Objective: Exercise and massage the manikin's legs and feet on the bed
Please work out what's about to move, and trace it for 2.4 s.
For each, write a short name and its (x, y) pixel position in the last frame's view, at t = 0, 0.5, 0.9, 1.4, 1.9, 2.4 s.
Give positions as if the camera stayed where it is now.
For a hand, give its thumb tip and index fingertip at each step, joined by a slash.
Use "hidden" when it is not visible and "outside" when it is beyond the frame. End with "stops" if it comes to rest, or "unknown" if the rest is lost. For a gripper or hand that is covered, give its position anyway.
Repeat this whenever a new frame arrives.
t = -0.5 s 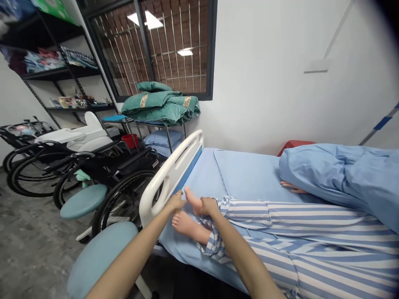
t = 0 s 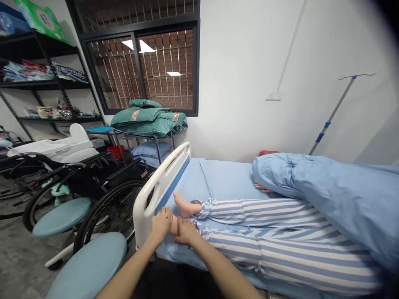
right hand: (177, 240)/(178, 221) (182, 244)/(185, 226) stops

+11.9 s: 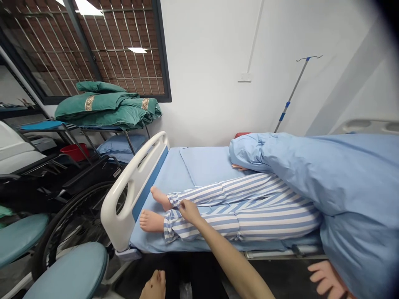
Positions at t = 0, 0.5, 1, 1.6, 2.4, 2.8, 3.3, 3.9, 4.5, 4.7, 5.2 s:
right hand: (182, 207)/(180, 205) (214, 216)/(213, 216) (213, 215)/(213, 215) (183, 189)/(181, 192) (199, 180)/(198, 185) (211, 178)/(209, 181) (227, 174)/(225, 178) (246, 169)/(244, 173) (258, 158)/(257, 163) (257, 168)/(255, 172) (251, 173)/(249, 176)

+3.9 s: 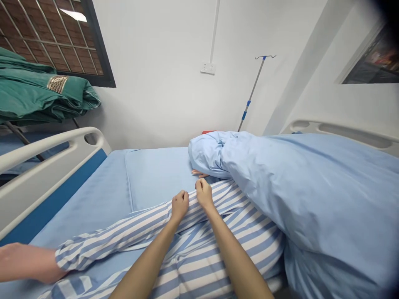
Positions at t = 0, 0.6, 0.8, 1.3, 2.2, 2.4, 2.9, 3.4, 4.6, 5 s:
manikin in striped pajamas: (187, 237) (190, 233) (190, 234) (189, 242) (170, 282) (166, 287) (172, 279) (168, 266) (183, 240) (184, 238)
left hand: (186, 192)/(186, 200) (202, 188)/(202, 194) (203, 189)/(203, 194) (140, 230)/(136, 243) outside outside outside (27, 262)/(33, 270) (156, 197)/(156, 202) (186, 191)/(185, 196)
right hand: (199, 184)/(196, 189) (214, 167)/(212, 174) (215, 179)/(213, 184) (207, 187)/(206, 190) outside outside outside (35, 265)/(32, 279) (170, 197)/(168, 201) (195, 186)/(193, 191)

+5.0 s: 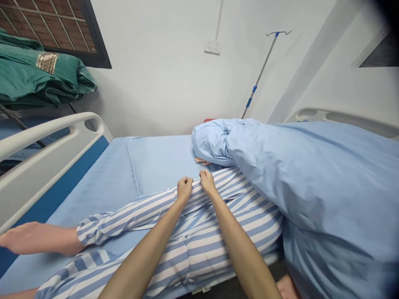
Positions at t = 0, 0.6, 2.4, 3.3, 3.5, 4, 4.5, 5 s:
manikin in striped pajamas: (190, 221) (192, 221) (184, 228) (196, 221) (194, 220) (193, 221) (192, 218) (189, 219)
left hand: (191, 178)/(190, 182) (206, 180)/(207, 185) unknown
right hand: (200, 174)/(198, 178) (223, 166)/(221, 170) (92, 219)/(87, 228) (143, 192)/(141, 200) (156, 189)/(156, 197) (189, 175)/(187, 182) (209, 169)/(207, 175) (222, 168)/(220, 172)

